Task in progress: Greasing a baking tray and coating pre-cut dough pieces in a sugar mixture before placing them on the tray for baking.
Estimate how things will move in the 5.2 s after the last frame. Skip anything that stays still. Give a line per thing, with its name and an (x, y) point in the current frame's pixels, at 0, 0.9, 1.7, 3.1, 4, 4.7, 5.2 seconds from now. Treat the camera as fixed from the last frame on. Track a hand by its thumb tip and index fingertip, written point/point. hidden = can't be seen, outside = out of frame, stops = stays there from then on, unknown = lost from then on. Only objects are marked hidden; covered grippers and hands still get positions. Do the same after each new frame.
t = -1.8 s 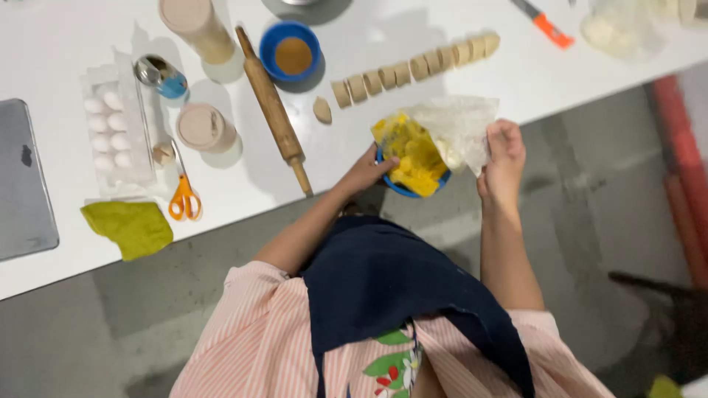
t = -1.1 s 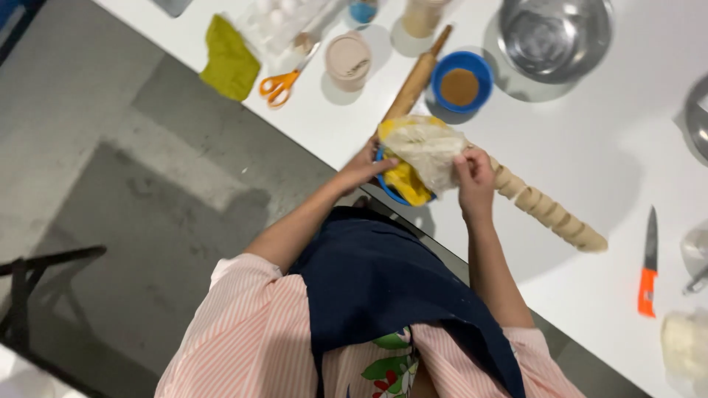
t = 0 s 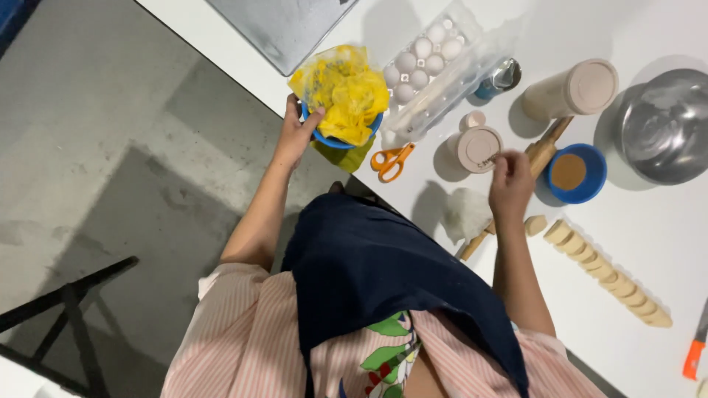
blue plastic margarine bowl: (341, 114) (390, 145) (468, 189) stops
margarine-smeared clear wrapper: (323, 75) (413, 105) (387, 141) (479, 167) stops
greasy yellow plastic bag: (352, 105) (399, 130) (416, 156) (417, 116) (415, 135) (415, 147) (453, 126)
left hand: (321, 119)/(307, 103) (368, 120)/(374, 110) (373, 122)/(375, 119) (378, 87)/(397, 89) (353, 64)/(399, 78) (357, 76)/(388, 65) (356, 107)/(370, 117)
right hand: (501, 166)/(504, 168) (435, 130)/(438, 126) (453, 160)/(456, 148) (483, 146)/(467, 118) (479, 113)/(453, 72) (485, 129)/(457, 57) (419, 130)/(444, 101)

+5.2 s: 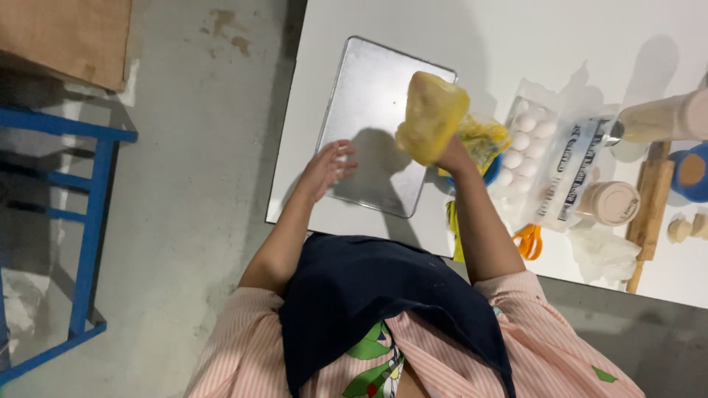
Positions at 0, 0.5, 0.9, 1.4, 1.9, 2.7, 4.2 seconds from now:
greasy yellow plastic bag: (433, 116) (397, 111) (386, 115) (379, 108) (392, 118) (389, 127) (404, 151)
left hand: (336, 143)/(352, 143) (386, 157)/(397, 144) (382, 137)/(389, 123) (382, 126)/(385, 111) (392, 134)/(399, 126) (378, 157)/(384, 152) (358, 173)/(356, 151)
right hand: (405, 135)/(412, 99) (403, 151)/(400, 139) (407, 162)/(398, 141) (404, 172)/(399, 151) (399, 164)/(397, 141) (405, 135)/(404, 130) (377, 159)/(389, 140)

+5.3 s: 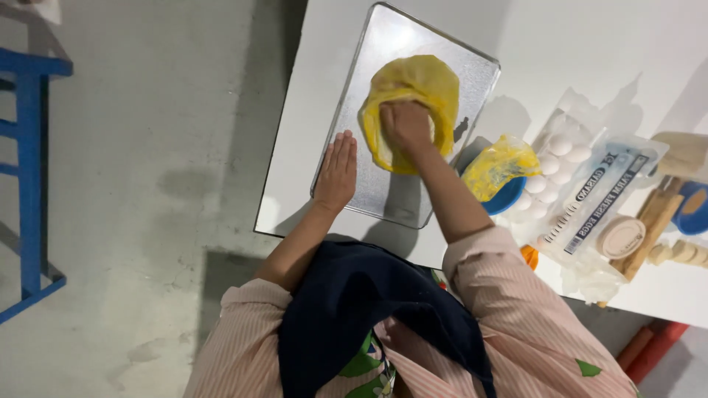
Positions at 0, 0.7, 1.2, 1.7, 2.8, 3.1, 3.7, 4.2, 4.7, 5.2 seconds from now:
greasy yellow plastic bag: (410, 107) (411, 94) (421, 95) (444, 119) (432, 96) (414, 108) (410, 135) (429, 124) (425, 133) (414, 105)
metal baking tray: (405, 115) (411, 120) (418, 126) (423, 134) (402, 109) (406, 110) (402, 109) (398, 115) (401, 121) (396, 121)
left hand: (349, 162)/(350, 139) (345, 155)/(348, 140) (341, 157)/(346, 136) (335, 156)/(354, 134) (307, 132)/(321, 108) (308, 135)/(321, 111) (309, 134)/(321, 109) (308, 133)/(322, 110) (312, 136)/(324, 113) (313, 134)/(326, 112)
right hand: (383, 104)/(386, 99) (374, 143)/(371, 127) (393, 88)/(396, 79) (443, 105)/(447, 110) (441, 90)/(446, 83) (397, 125)/(423, 106) (418, 126)/(420, 130) (406, 122)/(434, 103) (389, 158)/(394, 138) (357, 104)/(360, 79)

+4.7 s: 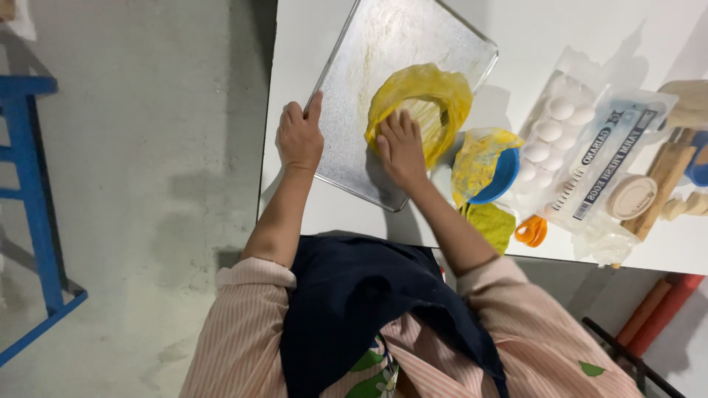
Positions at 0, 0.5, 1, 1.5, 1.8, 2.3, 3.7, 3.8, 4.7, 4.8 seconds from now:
greasy yellow plastic bag: (420, 109) (409, 79) (410, 80) (406, 56) (399, 57) (392, 114) (399, 74) (396, 72) (500, 125) (442, 131)
metal baking tray: (399, 94) (398, 94) (395, 94) (390, 82) (388, 77) (391, 97) (404, 78) (403, 79) (393, 97) (393, 96)
left hand: (304, 116)/(315, 91) (305, 113)/(317, 89) (304, 114)/(304, 91) (300, 110)/(302, 85) (301, 111)/(301, 85) (309, 117)/(308, 93) (310, 110)/(309, 87) (310, 109)/(308, 89) (303, 113)/(295, 92) (299, 122)/(289, 110)
right hand: (385, 137)/(388, 115) (350, 80)/(352, 53) (350, 75)/(341, 59) (394, 57)/(393, 38) (352, 64)/(358, 27) (360, 184)/(354, 155) (376, 56)/(378, 46) (372, 49)/(374, 55) (559, 117)/(500, 62) (460, 103)/(421, 100)

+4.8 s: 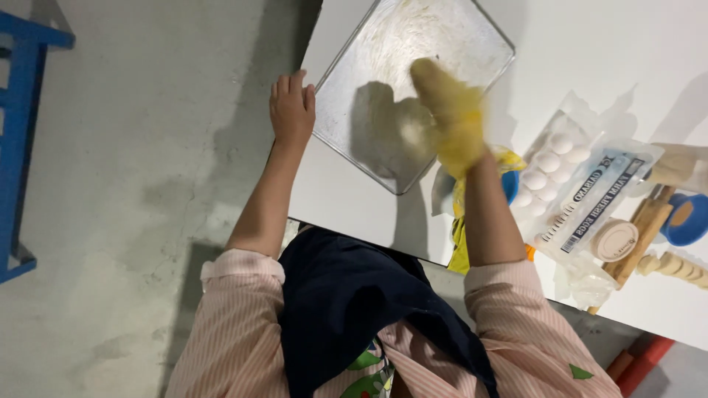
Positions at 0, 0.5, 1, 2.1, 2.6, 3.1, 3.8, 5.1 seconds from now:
greasy yellow plastic bag: (451, 114) (374, 116) (374, 94) (370, 106) (402, 89) (351, 97) (385, 160) (407, 146)
metal baking tray: (407, 77) (401, 67) (401, 66) (396, 61) (395, 63) (396, 59) (404, 69) (404, 88)
left hand: (311, 85)/(304, 72) (307, 97)/(305, 89) (306, 99)/(305, 87) (307, 91)/(305, 88) (307, 95)/(306, 92) (304, 87)/(299, 74) (303, 87)/(309, 71) (310, 85)/(311, 74)
right hand: (475, 88)/(436, 82) (347, 131)/(349, 128) (337, 107)/(334, 92) (362, 96)/(360, 93) (471, 56)/(424, 48) (349, 142)/(340, 126) (388, 189)/(396, 163) (414, 132)/(425, 130)

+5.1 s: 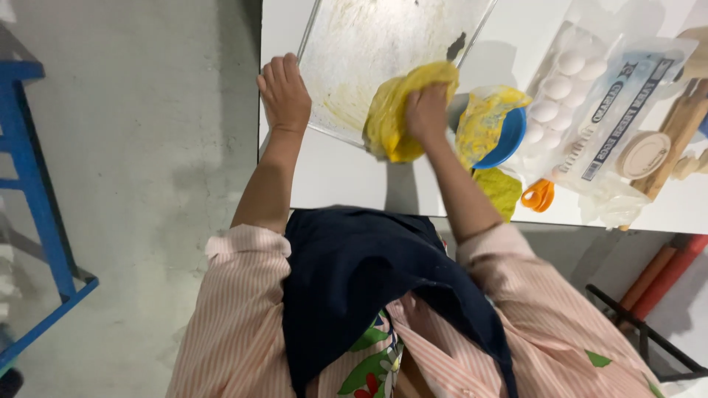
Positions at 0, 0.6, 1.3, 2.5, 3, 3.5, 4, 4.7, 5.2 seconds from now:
greasy yellow plastic bag: (409, 108) (398, 118) (360, 121) outside outside outside outside outside outside
metal baking tray: (393, 46) (393, 43) (382, 36) (416, 11) (419, 14) (419, 29) (408, 31) (402, 22) (400, 19)
left hand: (295, 69)/(293, 56) (290, 63)/(289, 52) (292, 63)/(289, 62) (304, 62)/(304, 52) (306, 54)/(297, 61) (311, 47)/(296, 69) (311, 50)/(297, 73) (309, 53)/(298, 72) (310, 51)/(306, 39)
right hand: (414, 92)/(426, 87) (384, 168)/(380, 158) (391, 164)/(372, 147) outside outside outside (495, 21)/outside (476, 2)/outside outside

